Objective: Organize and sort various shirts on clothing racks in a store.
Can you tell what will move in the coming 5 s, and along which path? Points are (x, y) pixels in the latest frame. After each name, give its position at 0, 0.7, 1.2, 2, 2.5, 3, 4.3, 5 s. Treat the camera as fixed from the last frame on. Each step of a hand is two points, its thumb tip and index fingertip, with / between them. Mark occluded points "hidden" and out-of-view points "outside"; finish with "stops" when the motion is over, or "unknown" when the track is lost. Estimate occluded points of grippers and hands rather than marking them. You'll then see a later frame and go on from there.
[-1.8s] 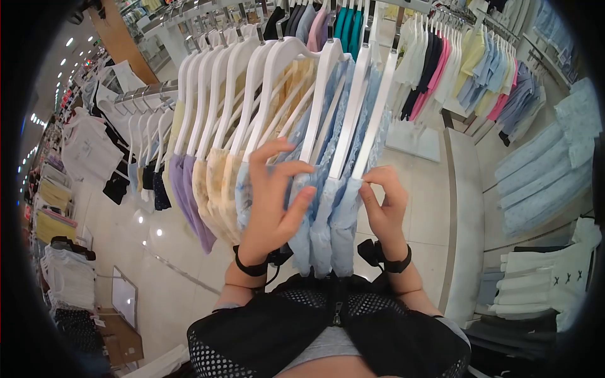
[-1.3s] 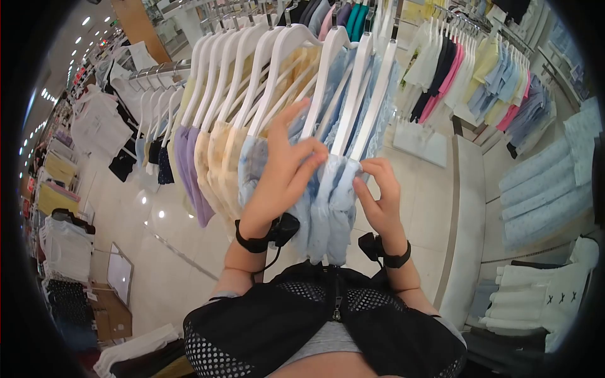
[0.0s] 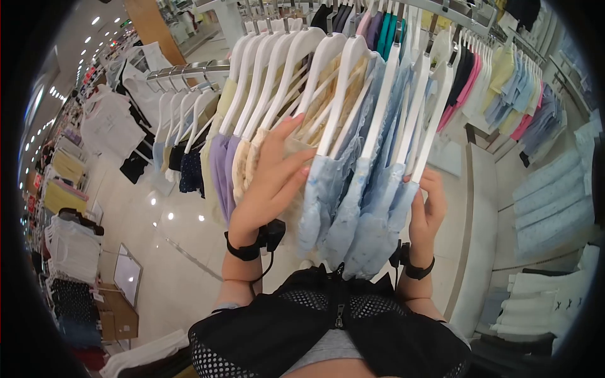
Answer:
bunch of light blue blouses on white hangers: (364, 175) (372, 177) (363, 171) (350, 173) (357, 181) (354, 176) (342, 169) (390, 170)
bunch of cream blouses on white hangers: (269, 151) (284, 149) (285, 150) (289, 149) (293, 148) (293, 149) (294, 154) (294, 154)
left hand: (303, 166)/(316, 151) (323, 144)/(323, 135) (304, 188)/(300, 139) (290, 199)/(297, 159) (291, 202)/(298, 164) (290, 201)/(298, 165) (300, 246)/(301, 185) (371, 203)/(379, 145)
right hand: (411, 185)/(409, 178) (420, 206)/(429, 186) (382, 197)/(399, 152) (392, 179)/(410, 153) (421, 202)/(447, 177) (378, 184)/(407, 151) (357, 170)/(425, 140) (404, 137)/(397, 107)

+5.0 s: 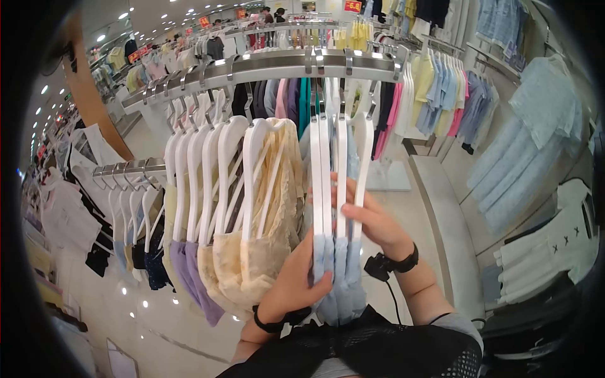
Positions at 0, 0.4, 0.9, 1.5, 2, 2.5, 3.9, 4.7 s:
bunch of light blue blouses on white hangers: (337, 236) (334, 233) (308, 215) (307, 293) (314, 355) (293, 377) outside outside
bunch of cream blouses on white hangers: (253, 232) (253, 232) (253, 232) (253, 232) (253, 232) (253, 232) (226, 241) (290, 238)
left hand: (328, 271)/(320, 218) (323, 275)/(319, 227) (290, 256)/(277, 210) (306, 281)/(313, 247) (320, 327)/(351, 306) (288, 375)/(304, 348) outside/(228, 377) outside
right hand: (341, 205)/(329, 172) (327, 206)/(308, 198) (318, 155)/(309, 154) (303, 283)/(301, 260) (310, 343)/(304, 322) (348, 339)/(336, 330) (190, 226)/(197, 208) (286, 216)/(294, 206)

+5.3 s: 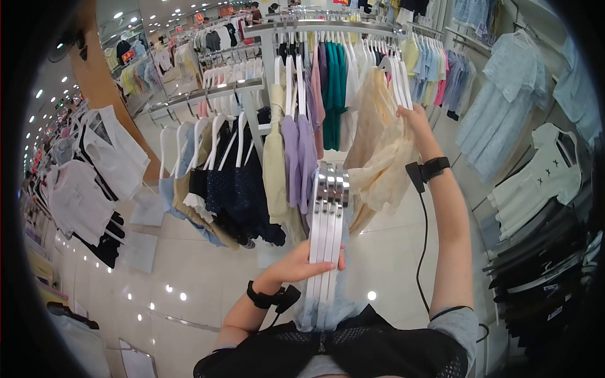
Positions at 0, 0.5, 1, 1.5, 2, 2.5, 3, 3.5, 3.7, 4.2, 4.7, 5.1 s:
bunch of light blue blouses on white hangers: (323, 274) (351, 219) (380, 141) (377, 117) (376, 114) (368, 118) (355, 122) (348, 119) (346, 120) (341, 122) (343, 115) (345, 119)
bunch of cream blouses on white hangers: (383, 142) (391, 143) (397, 119) (396, 113) stops
left hand: (332, 266)/(343, 247) (360, 190)/(365, 174) (374, 100)/(369, 93) (368, 77)/(365, 73) (371, 78)/(367, 73) (363, 106)/(350, 88) (340, 122)/(331, 95) (327, 126)/(316, 95) (326, 125)/(310, 97) (319, 129)/(310, 100) (357, 119)/(346, 93) (351, 130)/(352, 101)
right hand: (399, 104)/(398, 108) (407, 107)/(403, 108) (409, 107)/(404, 106) (406, 106)/(401, 105) (404, 108)/(398, 107) (407, 114)/(412, 100) (374, 144)/(371, 118) (371, 141)/(369, 115) (364, 139)/(364, 110) (364, 138)/(361, 109) (367, 139)/(363, 112) (373, 136)/(370, 112)

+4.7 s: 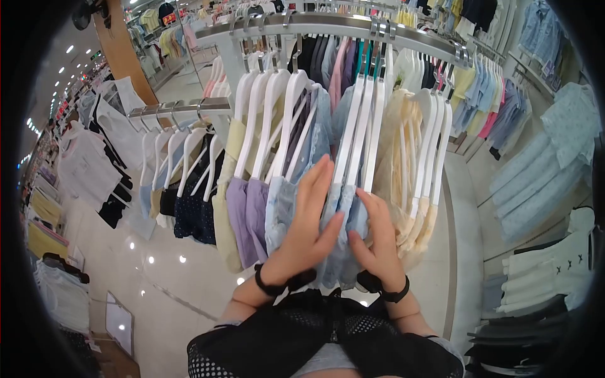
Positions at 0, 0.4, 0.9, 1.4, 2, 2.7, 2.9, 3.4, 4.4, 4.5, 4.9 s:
bunch of light blue blouses on white hangers: (320, 194) (326, 195) (340, 192) (338, 194) (333, 192) (345, 195) (343, 192) (350, 193) (337, 189) stops
left hand: (337, 210)/(331, 162) (332, 213)/(345, 167) (307, 208)/(317, 163) (303, 209)/(311, 165) (319, 219)/(339, 178) (325, 207)/(337, 159) (326, 203)/(339, 154) (339, 198)/(360, 151) (325, 203)/(341, 152) (325, 204)/(341, 153) (332, 202)/(345, 153)
right hand: (352, 231)/(358, 189) (363, 227)/(370, 192) (379, 224)/(386, 193) (375, 224)/(382, 192) (371, 225)/(378, 192) (370, 219)/(376, 200) (356, 223)/(364, 197) (365, 232)/(375, 192) (399, 203)/(411, 168) (399, 205)/(409, 167) (391, 210)/(394, 170)

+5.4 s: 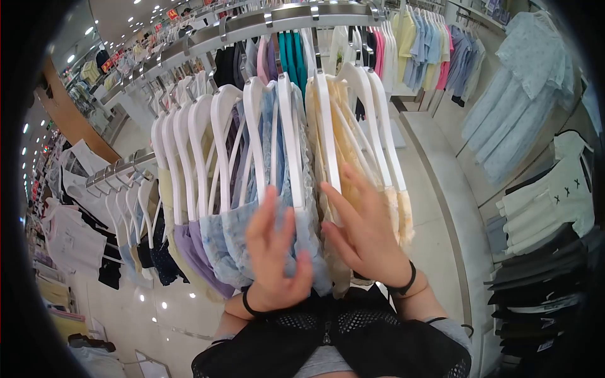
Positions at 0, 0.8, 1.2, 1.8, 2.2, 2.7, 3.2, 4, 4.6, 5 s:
bunch of light blue blouses on white hangers: (265, 213) (287, 212) (264, 215) (265, 229) stops
bunch of cream blouses on white hangers: (361, 189) (383, 194) (379, 197) (360, 216) (322, 238) (338, 221) (331, 257) (323, 234) (332, 223) (344, 196)
left hand: (295, 248)/(287, 200) (354, 221)/(358, 172) (344, 223)/(361, 186) (221, 253)/(206, 221) (197, 260)/(173, 237) (206, 263)/(172, 242) (215, 278)/(177, 257) (199, 264)/(169, 242) (200, 258)/(172, 230) (209, 265)/(185, 234)
right hand: (337, 220)/(331, 177) (369, 220)/(368, 187) (362, 221)/(365, 185) (378, 221)/(378, 185) (366, 232)/(369, 197) (367, 225)/(394, 197) (345, 234)/(341, 218) (341, 198)/(347, 197) (348, 223)/(385, 182) (344, 234)/(349, 217)

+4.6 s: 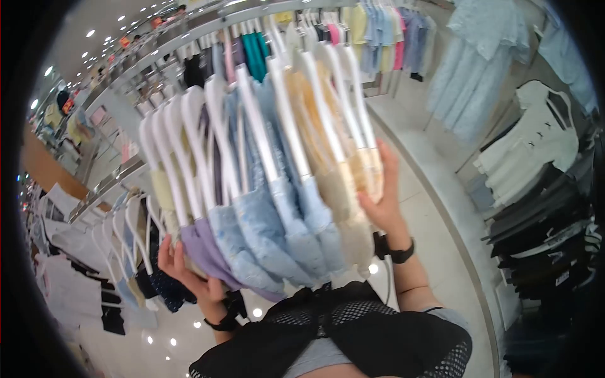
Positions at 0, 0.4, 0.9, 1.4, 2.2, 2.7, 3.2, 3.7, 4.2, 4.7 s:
bunch of cream blouses on white hangers: (348, 180) (338, 170) (336, 179) (324, 192) (264, 165) (264, 165) (264, 165) hidden hidden hidden
left hand: (209, 264)/(175, 238) (221, 269)/(189, 238) (389, 247)/(395, 226) (358, 217)/(354, 192) (337, 183)/(331, 179) (349, 134)/(346, 132) (371, 82)/(372, 80) (395, 58)/(397, 55) (386, 31)/(387, 26) (376, 27)/(376, 24)
right hand: (353, 189)/(379, 142) (345, 210)/(346, 192) (370, 227)/(367, 208) (444, 227)/(442, 209) (467, 166)/(466, 164) (453, 117)/(452, 114) (451, 82)/(450, 80) (445, 80)/(443, 79) (426, 60)/(425, 59) (401, 31)/(403, 27)

